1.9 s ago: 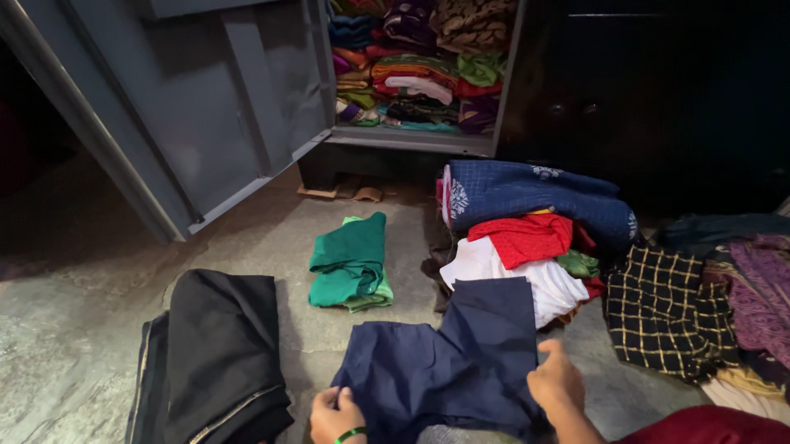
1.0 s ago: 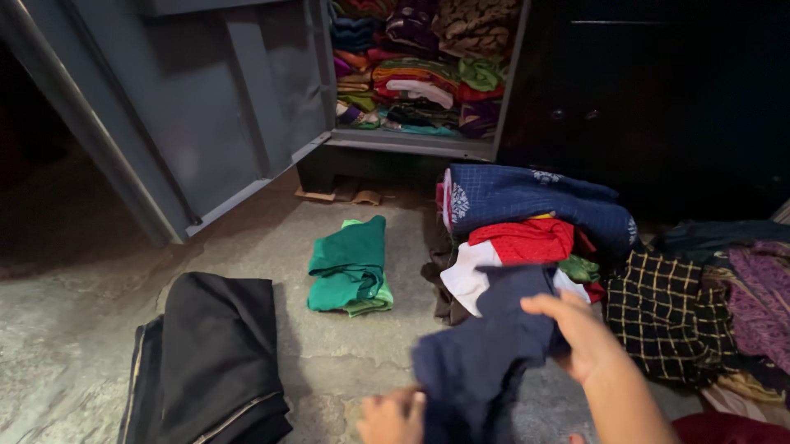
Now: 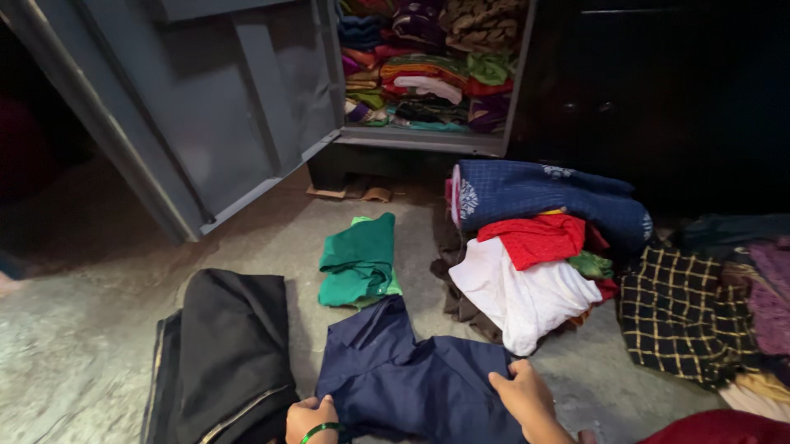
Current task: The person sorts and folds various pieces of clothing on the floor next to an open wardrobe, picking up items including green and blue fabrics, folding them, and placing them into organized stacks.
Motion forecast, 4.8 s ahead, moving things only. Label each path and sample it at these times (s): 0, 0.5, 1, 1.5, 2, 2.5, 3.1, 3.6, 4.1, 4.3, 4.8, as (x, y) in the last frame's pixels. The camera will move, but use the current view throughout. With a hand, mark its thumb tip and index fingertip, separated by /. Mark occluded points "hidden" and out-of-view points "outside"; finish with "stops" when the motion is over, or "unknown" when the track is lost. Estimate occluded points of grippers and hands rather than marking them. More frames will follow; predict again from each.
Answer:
navy blue blouse: (413, 380) (420, 374) (430, 374) (428, 374) (405, 378) (382, 369) (409, 379) (412, 378) (405, 365) (426, 371) (423, 395)
left hand: (327, 395)/(307, 401) (336, 390)/(331, 400) (343, 396)/(328, 411) (350, 415)/(330, 407) (324, 400)/(307, 405) (439, 394)/(425, 353) (339, 384)/(298, 367) (329, 392)/(309, 386) (312, 382)/(313, 370) (300, 342)/(304, 335) (340, 377)/(315, 376)
right hand: (494, 374)/(514, 371) (508, 366)/(526, 355) (524, 359)/(535, 342) (521, 365)/(527, 342) (429, 413)/(421, 375) (422, 407)/(413, 373) (459, 381)/(474, 342) (490, 408)/(497, 364) (521, 379)/(510, 360) (528, 355)/(515, 341) (494, 377)/(521, 349)

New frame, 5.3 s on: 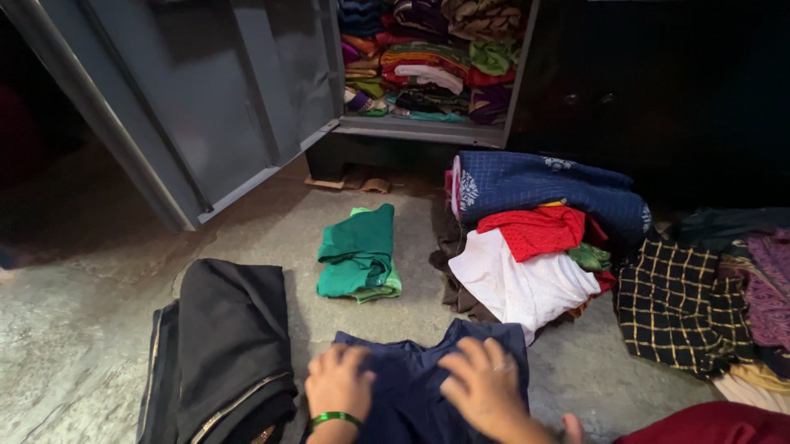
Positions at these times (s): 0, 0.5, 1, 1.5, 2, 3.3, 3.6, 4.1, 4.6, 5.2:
navy blue blouse: (413, 388) (421, 384) (419, 380) (419, 383) (428, 373) (446, 366) (457, 373) (453, 377) (451, 375) (437, 372)
left hand: (363, 375)/(355, 351) (356, 416)/(317, 391) (321, 355)/(334, 360) (347, 373)/(344, 384) (369, 350)/(385, 345) (417, 421)/(411, 365) outside/(435, 382) outside/(440, 385) (438, 436)/(428, 375) (436, 435)/(420, 366)
right hand: (452, 386)/(454, 360) (448, 390)/(451, 348) (450, 395)/(448, 350) (452, 396)/(450, 351) (456, 351)/(454, 347) (503, 368)/(501, 354) (483, 395)/(494, 405) (464, 397)/(481, 399) (465, 394)/(482, 381) (461, 360)/(465, 357)

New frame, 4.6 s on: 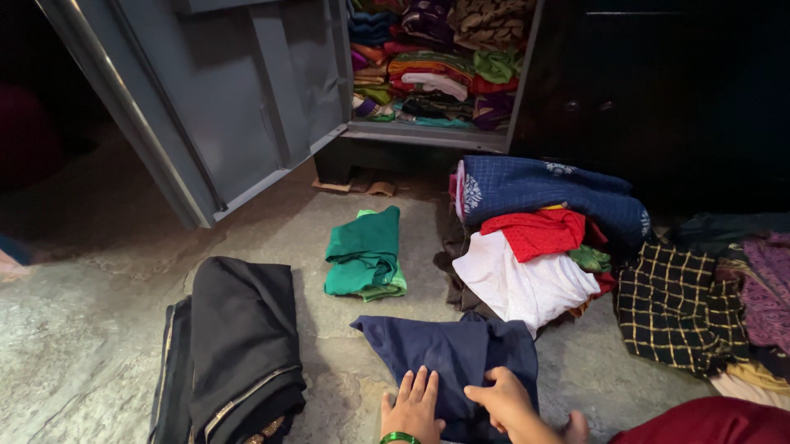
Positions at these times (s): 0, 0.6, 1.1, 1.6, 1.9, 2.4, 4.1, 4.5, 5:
navy blue blouse: (457, 361) (445, 356) (442, 356) (448, 355) (422, 351) (437, 343) (440, 275) stops
dark green folded blouse: (364, 252) (364, 252) (364, 252) (364, 252) (364, 252) (364, 252) (374, 240) (401, 297) (409, 321)
left hand: (442, 427)/(432, 369) (440, 427)/(425, 361) (438, 432)/(444, 382) (410, 373)/(376, 353) (382, 371)/(361, 337) (432, 384)/(429, 366) (367, 272)/(368, 264) (413, 322)/(410, 313) (386, 320)/(355, 323)
right hand: (469, 388)/(485, 375) (465, 353)/(468, 351) (468, 368)/(467, 347) (432, 402)/(441, 360) (414, 382)/(407, 358) (453, 356)/(476, 340) (425, 343)/(422, 325) (426, 344)/(427, 322) (438, 339)/(446, 326)

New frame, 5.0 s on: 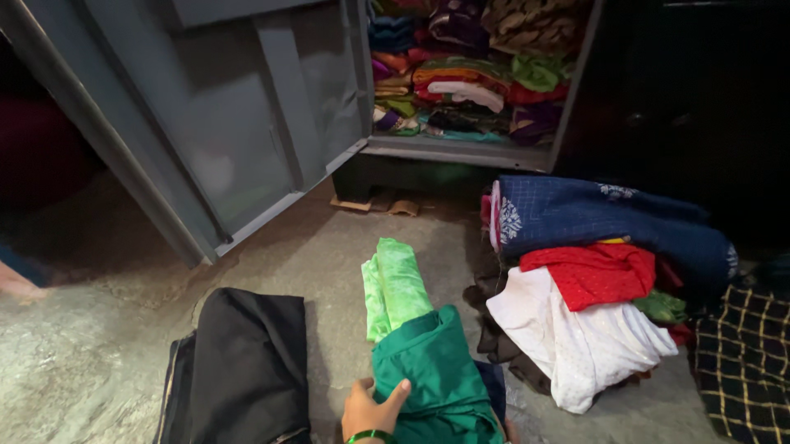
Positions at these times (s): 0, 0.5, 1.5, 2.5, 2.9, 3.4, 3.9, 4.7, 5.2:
navy blue blouse: (492, 385) (492, 385) (441, 428) (445, 379) (446, 385) (356, 253) (393, 291) stops
dark green folded blouse: (434, 380) (435, 383) (543, 405) outside (491, 350) (354, 330) (390, 350) stops
white blouse: (578, 335) (578, 335) (578, 335) (578, 335) (578, 335) (578, 335) (578, 335) (573, 342) (461, 421)
left hand: (407, 387)/(370, 384) (396, 391)/(395, 374) (413, 443)/(398, 433) outside/(474, 418) (418, 416)/(433, 401) (375, 392)/(375, 372) (394, 397)/(387, 375) (400, 433)/(404, 402) (439, 432)/(427, 410)
right hand: (470, 404)/(479, 386) (507, 393)/(501, 395) (560, 409)/(557, 375) (509, 430)/(492, 393) (492, 425)/(495, 384) (398, 259)/(400, 231) (442, 294)/(447, 290) (618, 356)/(655, 327) outside/(472, 429)

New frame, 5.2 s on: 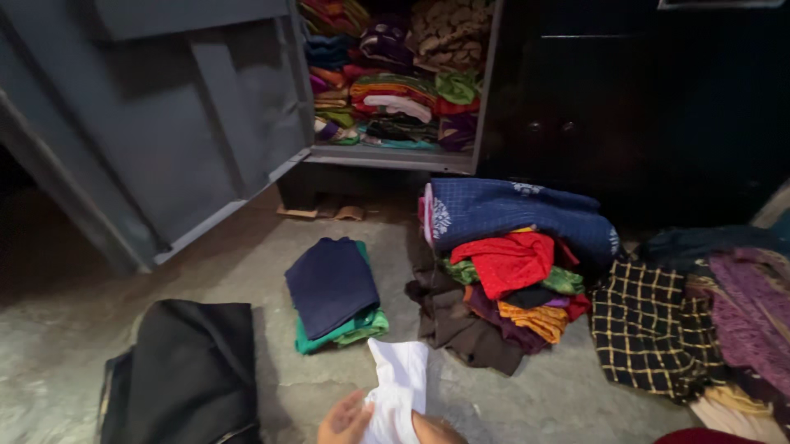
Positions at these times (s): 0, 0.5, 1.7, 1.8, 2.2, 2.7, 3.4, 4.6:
white blouse: (395, 395) (381, 402) (410, 386) (422, 391) (405, 369) (411, 375) (411, 394) (411, 392)
left hand: (373, 404)/(364, 388) outside/(362, 399) (393, 377)/(400, 373) (368, 363)/(370, 360) (251, 340)/(263, 326) (277, 285)/(288, 249) outside (299, 410)/(293, 387)
right hand: (406, 430)/(398, 395) outside/(409, 376) (447, 383)/(451, 369) (472, 364)/(471, 350) (563, 321)/(554, 308) (505, 324)/(532, 251) (478, 434)/(486, 442) (499, 383)/(514, 371)

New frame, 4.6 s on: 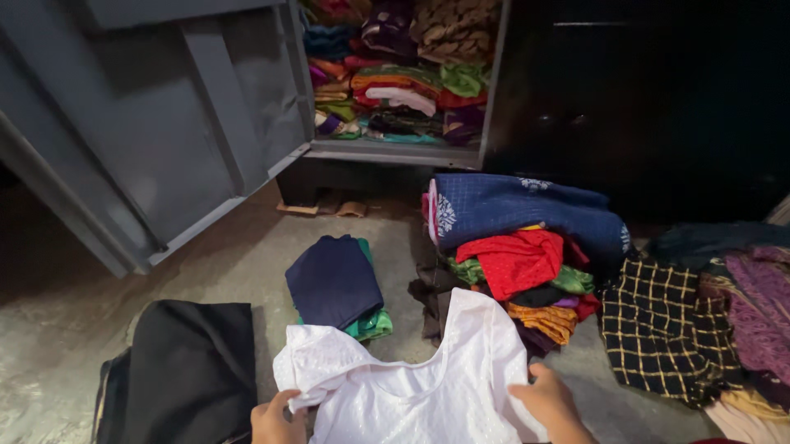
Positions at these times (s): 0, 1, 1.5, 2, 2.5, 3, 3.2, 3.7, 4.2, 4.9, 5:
white blouse: (417, 395) (390, 406) (402, 408) (379, 406) (453, 433) (450, 427) (460, 430) outside outside (487, 409) (463, 378)
left hand: (302, 414)/(296, 390) (337, 432)/(321, 412) outside/(416, 421) outside/(425, 421) outside/(365, 413) (432, 431)/(418, 413) outside/(455, 416) (383, 432)/(388, 424) outside (369, 432)/(353, 409) (343, 398)/(334, 384)
right hand: (509, 387)/(525, 374) outside/(496, 406) (463, 433)/(462, 390) unknown

